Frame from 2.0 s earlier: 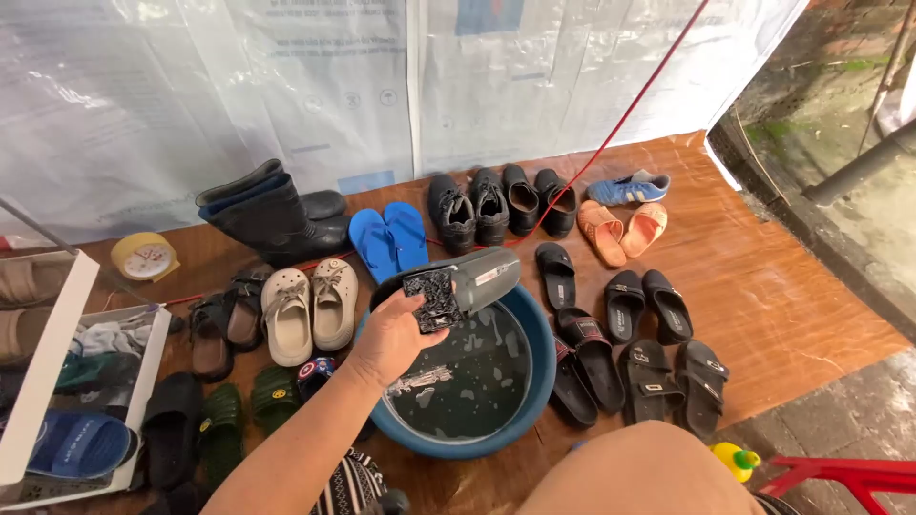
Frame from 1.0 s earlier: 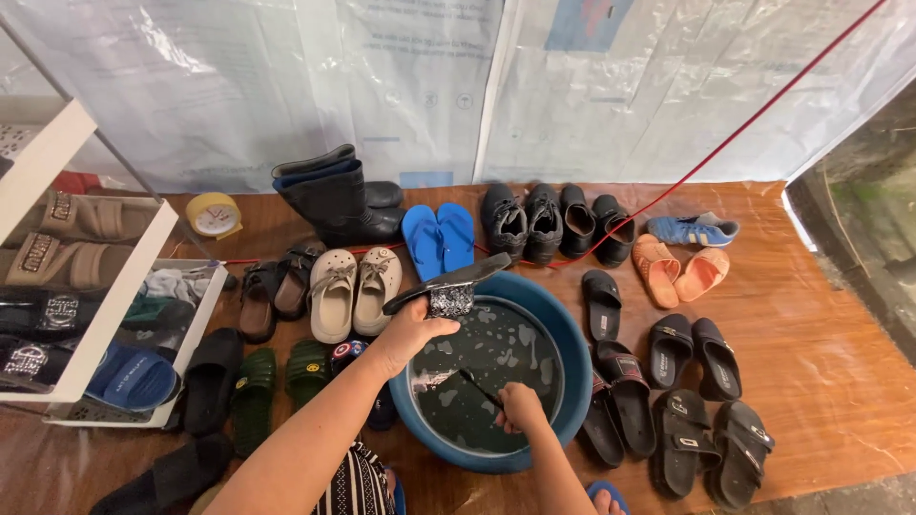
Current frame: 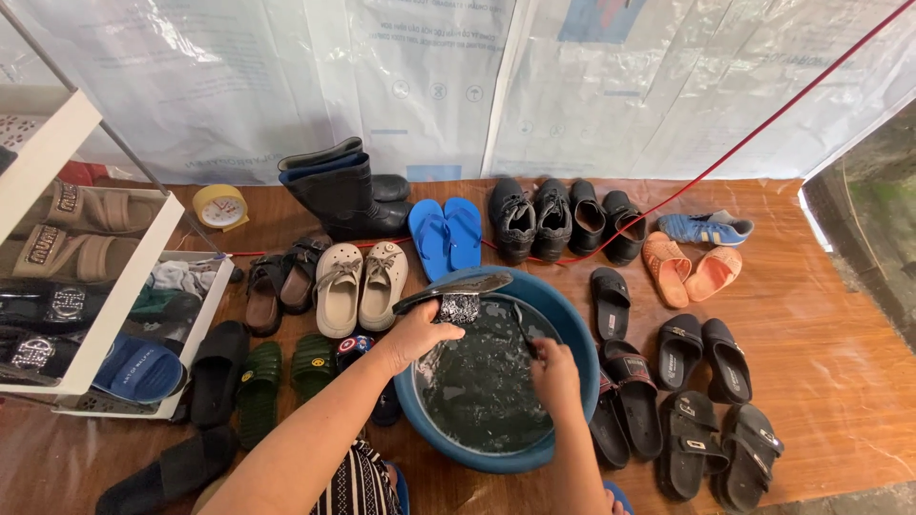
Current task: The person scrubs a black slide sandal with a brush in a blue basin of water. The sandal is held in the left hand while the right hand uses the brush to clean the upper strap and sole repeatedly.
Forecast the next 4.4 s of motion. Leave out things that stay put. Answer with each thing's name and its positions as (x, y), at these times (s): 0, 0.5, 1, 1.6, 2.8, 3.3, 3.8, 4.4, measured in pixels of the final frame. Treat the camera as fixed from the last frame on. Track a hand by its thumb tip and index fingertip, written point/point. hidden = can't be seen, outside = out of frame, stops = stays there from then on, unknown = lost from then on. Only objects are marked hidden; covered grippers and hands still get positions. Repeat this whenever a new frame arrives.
black-handled scrub brush: (525, 332) (462, 319) (477, 315) (529, 311) (487, 319) (485, 324) (492, 320) (492, 326)
left hand: (467, 331)/(448, 295) (477, 342)/(457, 306) (476, 336)/(450, 301) (467, 342)/(462, 307) (474, 347)/(446, 302) (466, 352)/(441, 307) stops
right hand: (534, 366)/(537, 348) (492, 354)/(485, 328) (502, 351)/(496, 327) (536, 345)/(536, 322) (507, 355)/(499, 332) (512, 360)/(502, 338) stops

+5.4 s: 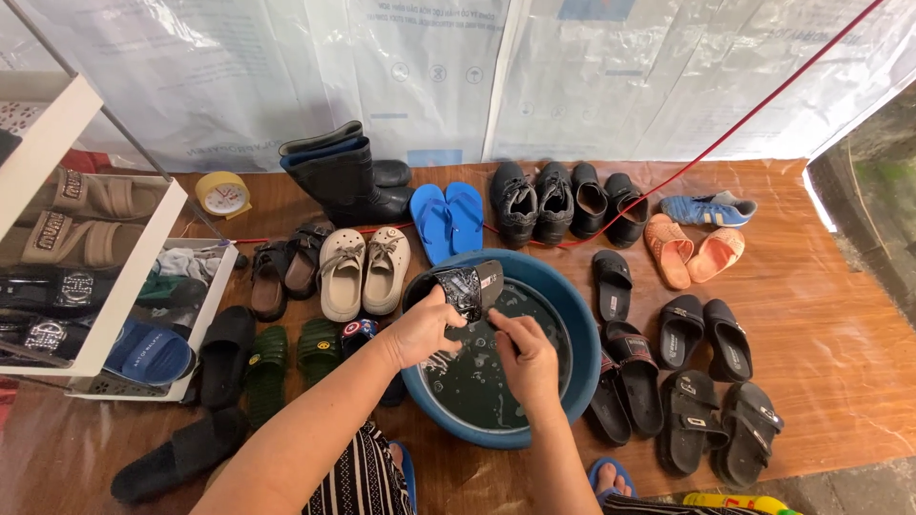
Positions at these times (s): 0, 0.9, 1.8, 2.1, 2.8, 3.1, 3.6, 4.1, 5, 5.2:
black slide sandal with patterned strap: (455, 288) (450, 283) (446, 279) (446, 278) (447, 276) (446, 275) (460, 286) (442, 270) (458, 277) (454, 274)
black-handled scrub brush: (481, 305) (474, 325) (473, 326) (474, 326) (484, 310) (478, 311) (491, 297) (475, 312) (500, 294) (481, 304)
left hand: (479, 315)/(446, 274) (436, 273)/(442, 277) (404, 248)/(452, 260) (396, 241)/(455, 254) (383, 242)/(450, 252) (391, 243)/(454, 253) (435, 265)/(442, 267) (373, 239)/(442, 245) (473, 308)/(449, 280) (476, 341)/(449, 286)
right hand: (505, 334)/(495, 312) (486, 338)/(480, 318) (484, 342)/(482, 323) (482, 341)/(481, 323) (485, 340)/(487, 330) (483, 339)/(485, 323) (501, 326)/(502, 308) (484, 342)/(489, 324) (509, 330)/(512, 312) (499, 335)/(498, 315)

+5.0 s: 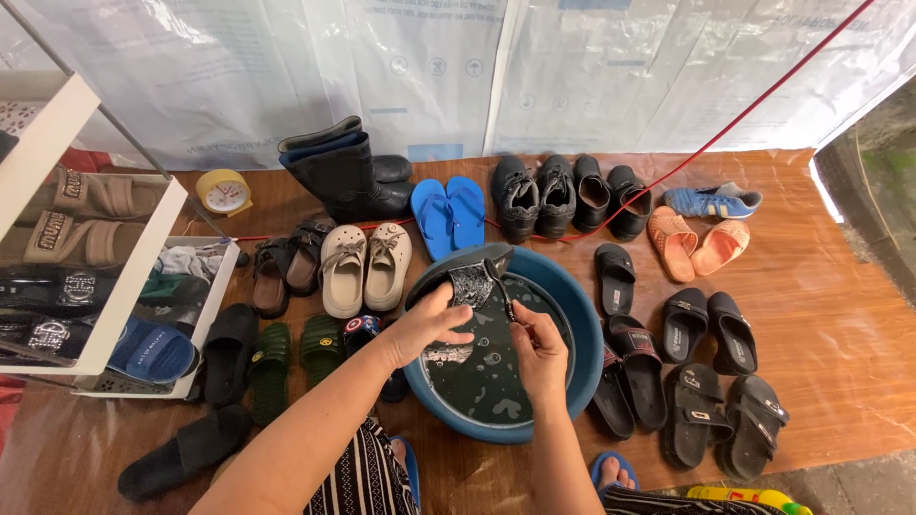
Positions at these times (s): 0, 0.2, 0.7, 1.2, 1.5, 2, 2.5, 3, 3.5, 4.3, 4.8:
black-handled scrub brush: (502, 290) (483, 301) (494, 296) (511, 289) (489, 293) (467, 297) (459, 303) (492, 292) (462, 301) (489, 297) (486, 305)
left hand: (474, 305)/(450, 277) (479, 338)/(451, 284) (480, 324)/(457, 276) (478, 327)/(454, 278) (478, 326)/(457, 281) (477, 333)/(455, 287) (475, 330)/(454, 283) (481, 329)/(446, 282) (469, 331)/(455, 292) (473, 328)/(450, 291) (452, 288)/(428, 274)
right hand: (512, 327)/(514, 308) (502, 332)/(500, 312) (511, 327)/(509, 306) (527, 323)/(527, 303) (510, 328)/(507, 307) (492, 332)/(489, 312) (484, 336)/(479, 316) (511, 329)/(509, 307) (486, 337)/(482, 315) (510, 333)/(507, 313) (504, 338)/(504, 314)

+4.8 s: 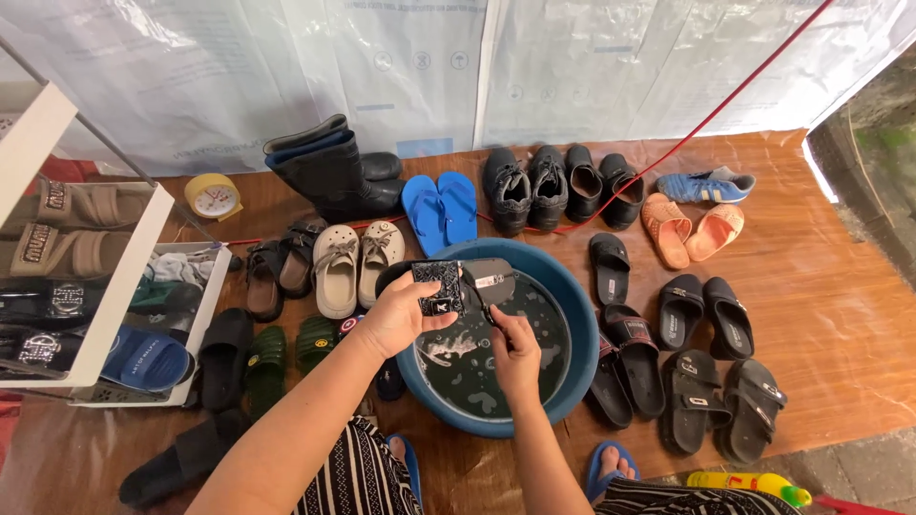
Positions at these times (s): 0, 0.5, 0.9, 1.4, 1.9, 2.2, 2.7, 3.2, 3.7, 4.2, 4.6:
black slide sandal with patterned strap: (447, 285) (439, 281) (426, 279) (429, 281) (429, 284) (437, 287) (430, 282) (430, 277) stops
black-handled scrub brush: (479, 298) (485, 297) (484, 303) (500, 321) (495, 290) (469, 299) (495, 291) (499, 286) (472, 303) stops
left hand: (443, 283)/(419, 269) (432, 276)/(420, 266) (423, 270)/(407, 265) (427, 264)/(409, 261) (421, 262)/(414, 262) (429, 266)/(422, 263) (421, 264)/(419, 261) (414, 264)/(416, 268) (414, 260)/(414, 265) (419, 256)/(414, 259) (423, 258)/(414, 265)
right hand: (499, 330)/(497, 307) (504, 329)/(500, 308) (504, 334)/(501, 314) (517, 359)/(511, 338) (505, 334)/(497, 311) (493, 332)/(483, 312) (505, 334)/(500, 311) (508, 332)/(503, 312) (493, 336)/(485, 317) (496, 334)/(486, 317) (502, 330)/(491, 312)

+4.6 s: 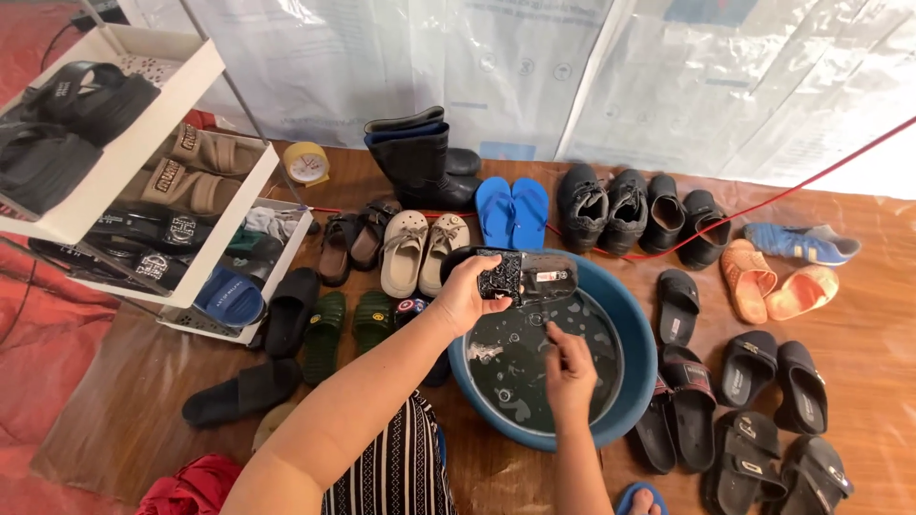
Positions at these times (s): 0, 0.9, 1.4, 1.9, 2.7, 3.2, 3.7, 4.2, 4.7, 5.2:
black-handled scrub brush: (541, 313) (574, 303) (577, 304) (546, 310) (557, 309) (536, 306) (536, 308) (566, 312) (577, 308) (566, 315)
left hand: (502, 258)/(490, 264) (505, 265)/(496, 266) (507, 266)/(492, 264) (514, 273)/(499, 267) (505, 269)/(497, 270) (499, 263)/(493, 266) (494, 257)/(493, 257) (491, 258)/(489, 262) (496, 264)/(489, 263) (497, 265)/(494, 266)
right hand: (561, 346)/(555, 325) (576, 347)/(574, 324) (576, 350)/(578, 326) (555, 350)/(554, 325) (566, 351)/(564, 324) (555, 348)/(551, 324) (553, 352)/(547, 329) (572, 352)/(571, 329) (577, 355)/(577, 331) (567, 351)/(567, 327)

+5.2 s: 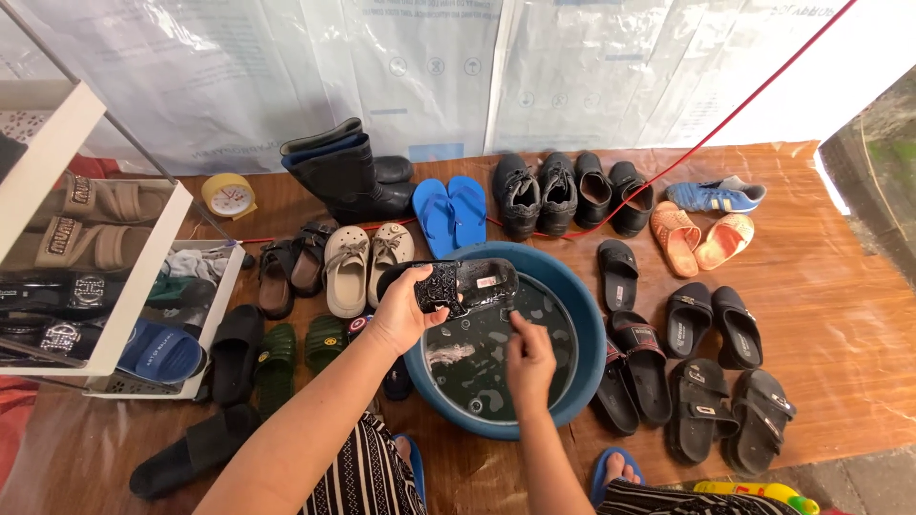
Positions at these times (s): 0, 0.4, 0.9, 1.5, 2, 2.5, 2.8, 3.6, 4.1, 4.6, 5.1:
black-handled scrub brush: (508, 302) (511, 300) (505, 303) (479, 309) (475, 315) (496, 292) (494, 293) (498, 295) (502, 298) (500, 294) (487, 298)
left hand: (431, 266)/(431, 267) (438, 271)/(433, 275) (438, 268)/(431, 271) (426, 259)/(420, 257) (445, 251)/(437, 259) (456, 269)/(448, 272) (464, 284)/(451, 274) (485, 327)/(457, 284) (480, 327)/(459, 285) (490, 323)/(458, 284) (443, 249)/(443, 261)
right hand: (516, 337)/(510, 314) (518, 338)/(513, 316) (512, 340)/(507, 316) (498, 342)/(490, 322) (494, 344)/(486, 322) (513, 336)/(504, 313) (511, 334)/(501, 314) (525, 336)/(512, 316) (529, 336)/(517, 315) (525, 334)/(514, 313) (507, 336)/(498, 312)

